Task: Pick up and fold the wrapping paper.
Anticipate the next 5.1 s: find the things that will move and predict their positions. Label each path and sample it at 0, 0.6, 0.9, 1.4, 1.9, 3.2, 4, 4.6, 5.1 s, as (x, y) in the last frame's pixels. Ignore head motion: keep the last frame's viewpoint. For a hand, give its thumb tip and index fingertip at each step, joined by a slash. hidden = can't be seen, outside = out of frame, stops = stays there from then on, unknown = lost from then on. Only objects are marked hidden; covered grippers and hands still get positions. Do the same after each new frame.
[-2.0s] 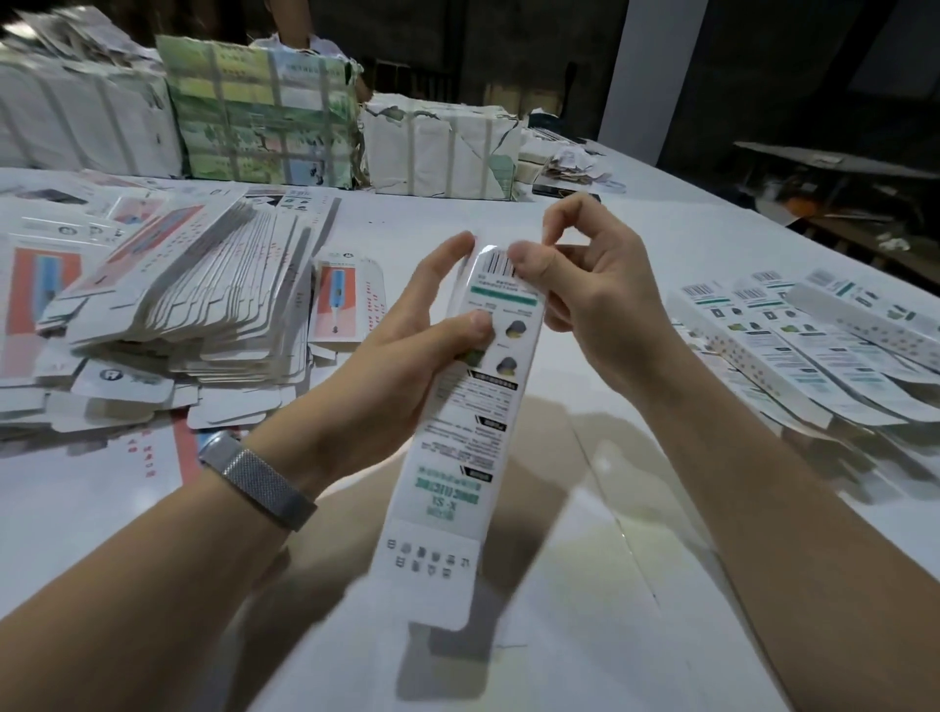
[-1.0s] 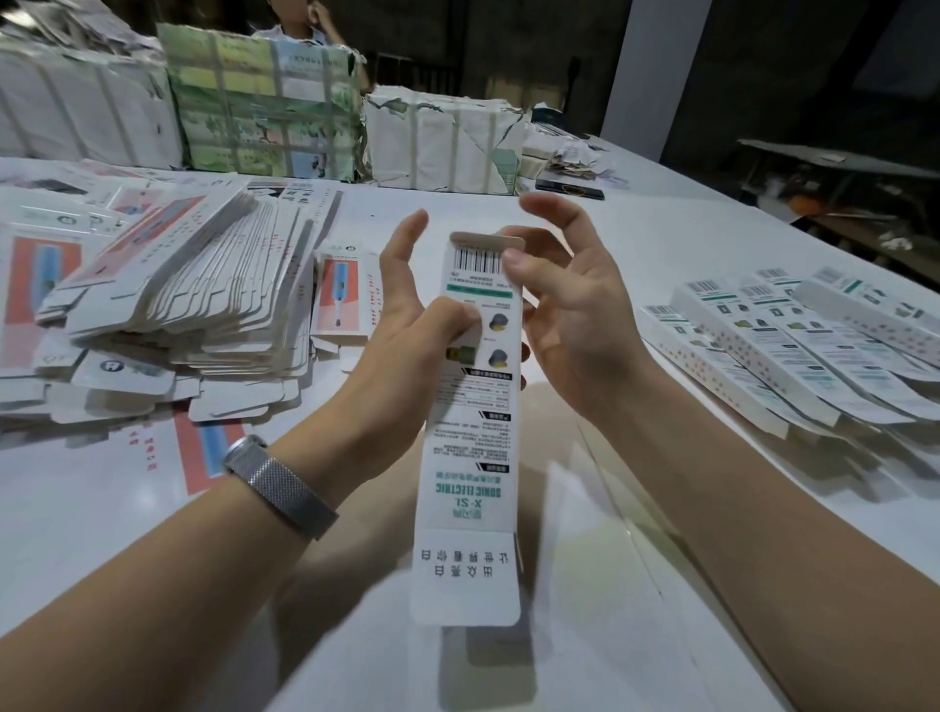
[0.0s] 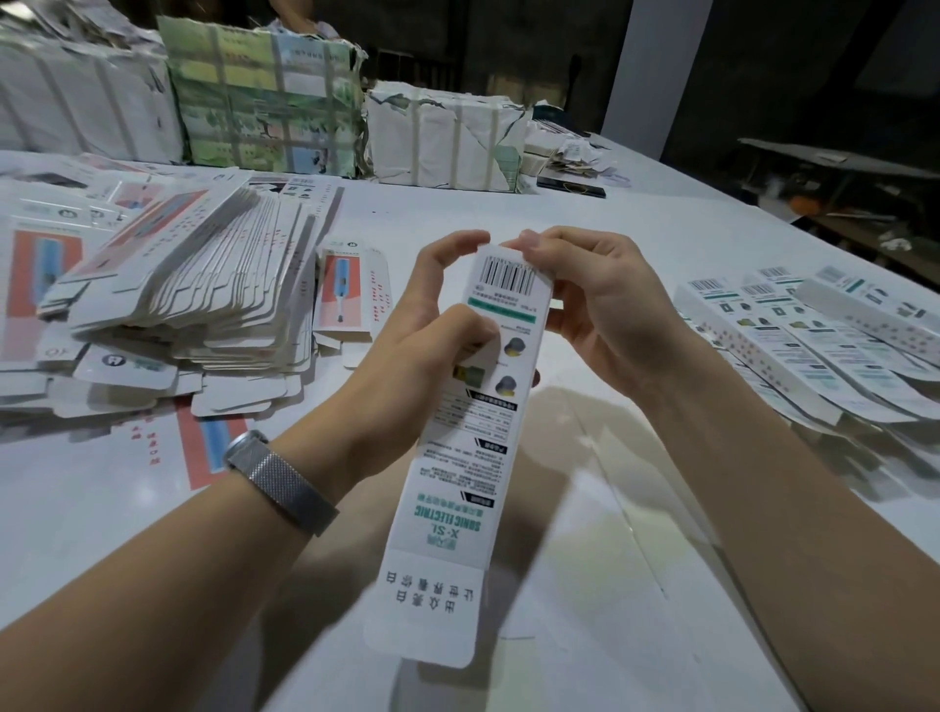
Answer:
white printed toothbrush carton: (467, 440) (475, 399) (482, 357) (759, 309) (786, 354) stops
white printed toothbrush carton: (351, 294) (351, 294) (351, 294) (351, 294) (351, 294) (463, 319) (470, 408) (489, 428) (486, 442)
left hand: (485, 328)/(493, 243) (456, 295)/(446, 221) (430, 229)/(419, 192) (478, 284)/(481, 242) (468, 328)/(481, 310) (449, 371)/(503, 279) (482, 286)/(447, 222) (484, 292)/(477, 255) (511, 320)/(480, 244)
right hand: (518, 243)/(513, 275) (566, 183)/(485, 199) (446, 302)/(462, 212) (714, 266)/(743, 224) (653, 246)/(653, 237) (518, 261)/(525, 175) (484, 255)/(508, 219) (489, 268)/(493, 239) (507, 269)/(490, 273)

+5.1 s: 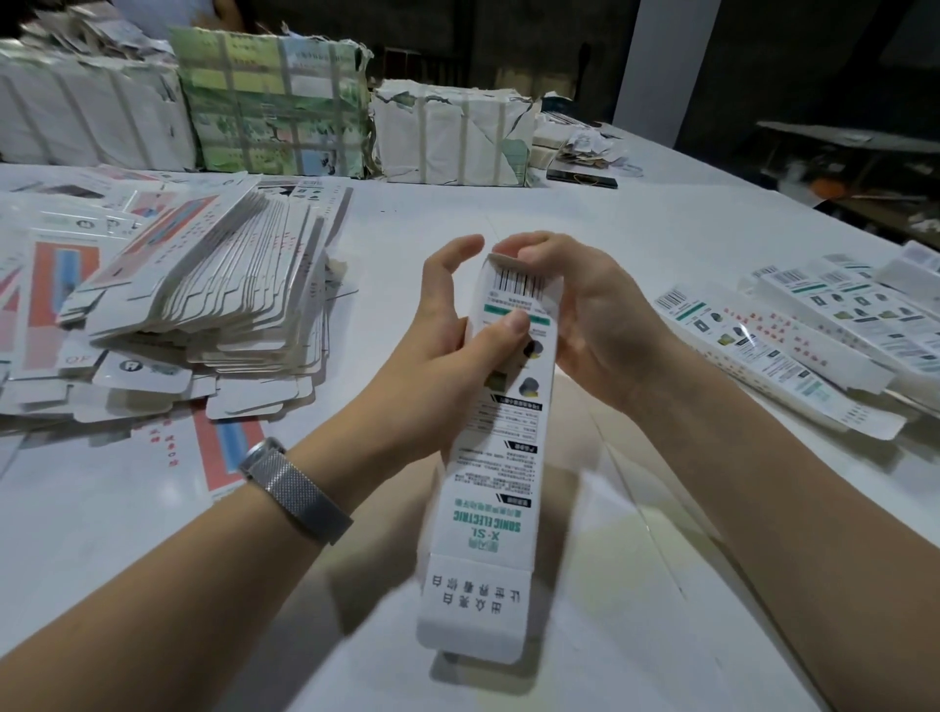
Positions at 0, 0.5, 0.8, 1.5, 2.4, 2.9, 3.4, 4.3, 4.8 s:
white printed toothbrush carton: (495, 440) (496, 443) (476, 438) (484, 383) (848, 334) (819, 320) stops
white printed toothbrush carton: (162, 242) (162, 242) (162, 242) (162, 242) (162, 242) (162, 242) (201, 223) (496, 301) (448, 383)
left hand: (519, 316)/(486, 239) (519, 323)/(498, 229) (503, 305)/(497, 242) (449, 263)/(429, 201) (465, 305)/(496, 288) (382, 259)/(401, 234) (271, 279)/(262, 233) (447, 338)/(472, 262) (452, 286)/(501, 274)
right hand: (513, 264)/(497, 268) (525, 252)/(525, 271) (526, 242)/(504, 267) (449, 287)/(463, 214) (757, 287)/(741, 269) (503, 292)/(490, 269) (447, 346)/(427, 328) (526, 247)/(580, 169) (479, 306)/(477, 190)

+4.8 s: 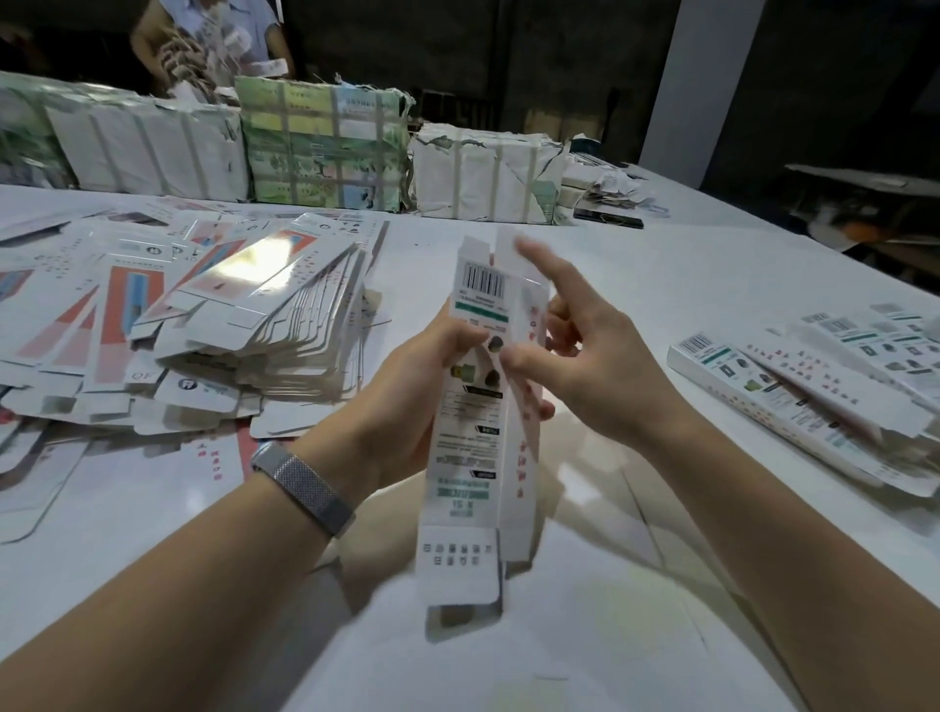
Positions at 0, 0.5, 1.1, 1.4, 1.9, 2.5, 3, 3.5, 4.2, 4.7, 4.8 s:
white printed toothbrush carton: (482, 418) (480, 436) (504, 443) (508, 445) (530, 452) (525, 464) (516, 489) (514, 478) stops
left hand: (485, 325)/(532, 315) (477, 291)/(548, 335) (544, 279)/(570, 363) (522, 308)/(512, 250) (503, 313)/(517, 291) (512, 321)/(495, 248) (553, 363)/(543, 292) (539, 352)/(535, 279) (529, 343)/(528, 299) (536, 343)/(536, 301) (527, 336)/(525, 295)
right hand: (510, 344)/(513, 237) (514, 311)/(513, 286) (566, 296)/(577, 326) (570, 291)/(587, 312) (545, 283)/(528, 282) (557, 288)/(556, 259) (541, 323)/(535, 315) (553, 294)/(536, 308) (564, 277)/(526, 298) (568, 282)/(538, 296) (566, 271)/(526, 292)

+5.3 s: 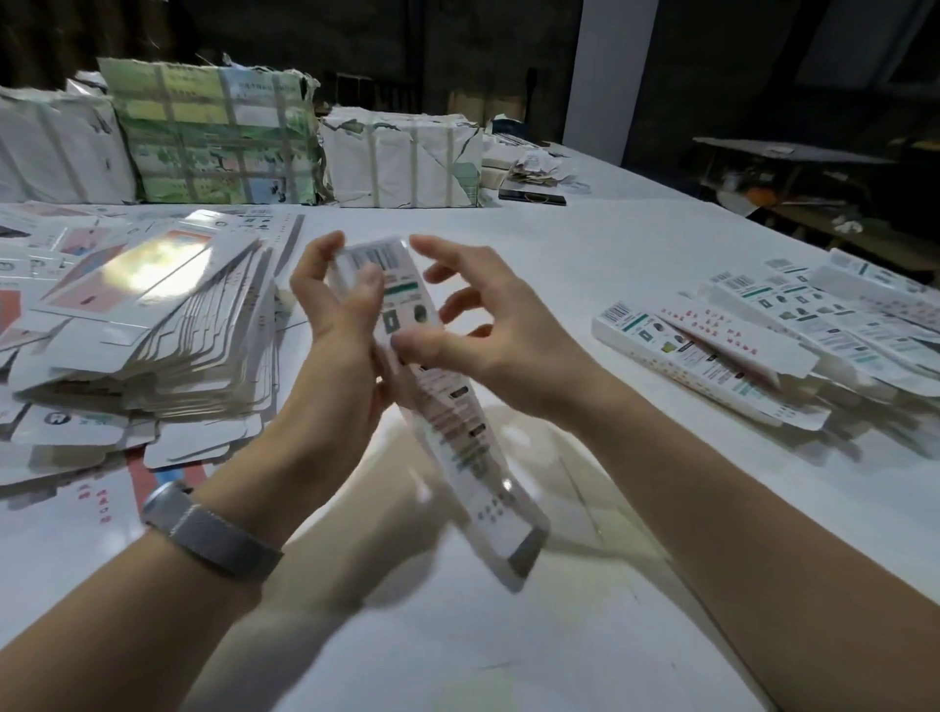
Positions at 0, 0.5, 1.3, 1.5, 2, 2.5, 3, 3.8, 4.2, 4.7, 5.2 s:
white printed toothbrush carton: (438, 396) (687, 325) (689, 344) stops
white printed toothbrush carton: (147, 279) (147, 279) (147, 279) (141, 276) (388, 249) (391, 414) (385, 431) (397, 446) (403, 446) (418, 441) (443, 449)
left hand: (381, 256)/(367, 224) (430, 310)/(442, 267) (268, 276)/(236, 211) (250, 329)/(203, 282) (333, 293)/(352, 275) (419, 326)/(418, 241) (383, 287)/(451, 314) (415, 295)/(475, 340) (439, 296)/(489, 343) (420, 296)/(422, 244) (408, 301)/(408, 274)
right hand: (395, 330)/(408, 238) (631, 305)/(629, 281) (419, 333)/(404, 330) (411, 348)/(396, 344) (454, 279)/(461, 237) (429, 310)/(430, 224) (423, 307)/(430, 288) (440, 292)/(458, 310) (461, 284)/(501, 316) (470, 252)/(481, 258) (450, 286)/(425, 276)

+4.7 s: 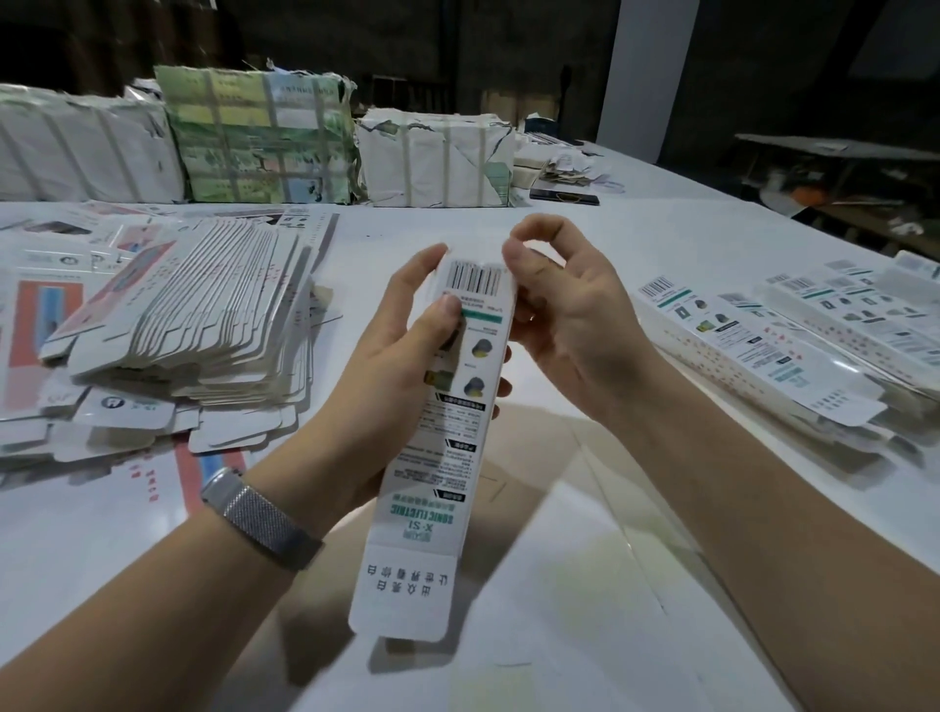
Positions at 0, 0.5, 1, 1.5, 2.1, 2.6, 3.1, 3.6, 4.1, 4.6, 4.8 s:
white printed toothbrush carton: (445, 437) (468, 447) (460, 455) (466, 479) (463, 479) (447, 474) (463, 381) (743, 208) (780, 324) stops
white printed toothbrush carton: (120, 291) (120, 291) (120, 291) (120, 291) (120, 291) (120, 291) (120, 291) (120, 291) (120, 291) (120, 291) (147, 269)
left hand: (450, 295)/(453, 243) (438, 300)/(439, 273) (446, 299)/(445, 254) (471, 317)/(459, 249) (496, 337)/(478, 253) (466, 314)/(469, 283) (423, 277)/(399, 220) (435, 292)/(445, 226) (452, 316)/(475, 301) (288, 345)/(274, 287) (279, 338)/(297, 277)
right hand: (501, 252)/(512, 258) (480, 285)/(456, 275) (488, 294)/(476, 241) (483, 296)/(484, 296) (497, 279)/(504, 300) (497, 264)/(476, 296) (449, 315)/(435, 258) (675, 213)/(686, 155) (638, 225)/(625, 221) (452, 365)/(434, 367) (455, 363)/(436, 367)

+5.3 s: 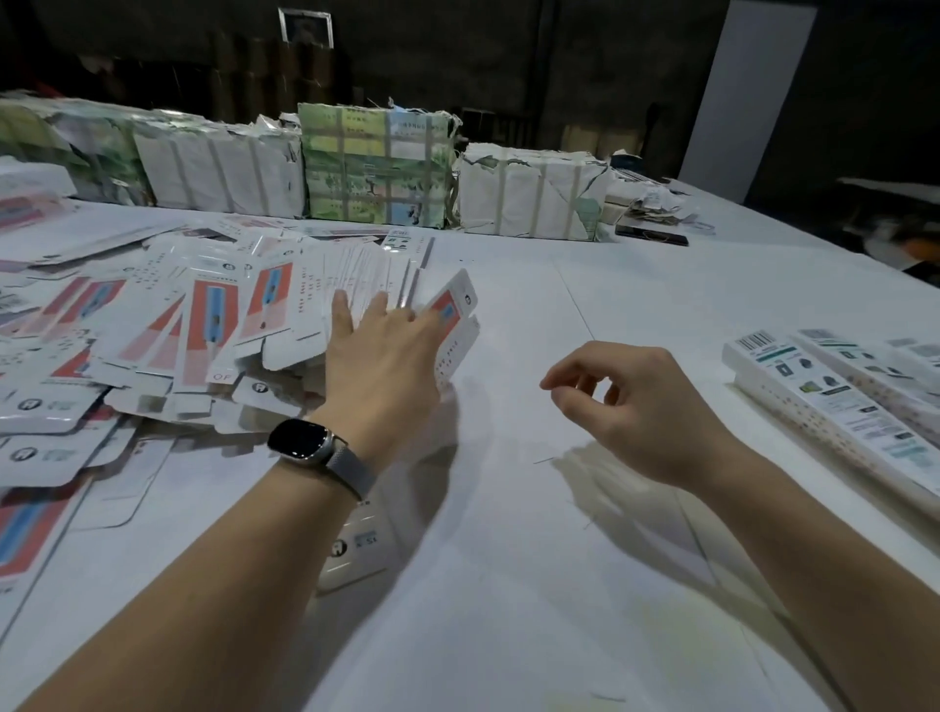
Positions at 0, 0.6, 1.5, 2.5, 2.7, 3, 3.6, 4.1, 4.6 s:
white printed toothbrush carton: (426, 335) (595, 317) (538, 425) (584, 468) (582, 463) (573, 457) (572, 478) (583, 494) (591, 496)
left hand: (434, 370)/(433, 317) (585, 388)/(618, 297) (536, 371)/(574, 289) (591, 341)/(609, 313) (588, 334)/(586, 281) (576, 334)/(582, 281) (560, 349)/(572, 300) (578, 352)/(563, 282) (596, 364)/(599, 287)
right hand: (559, 393)/(543, 396) (613, 294)/(657, 216) (580, 363)/(551, 289) (636, 307)/(656, 344) (632, 307)/(657, 334) (632, 289)/(635, 283) (598, 331)/(580, 328) (620, 310)/(611, 318) (611, 317)/(613, 327)

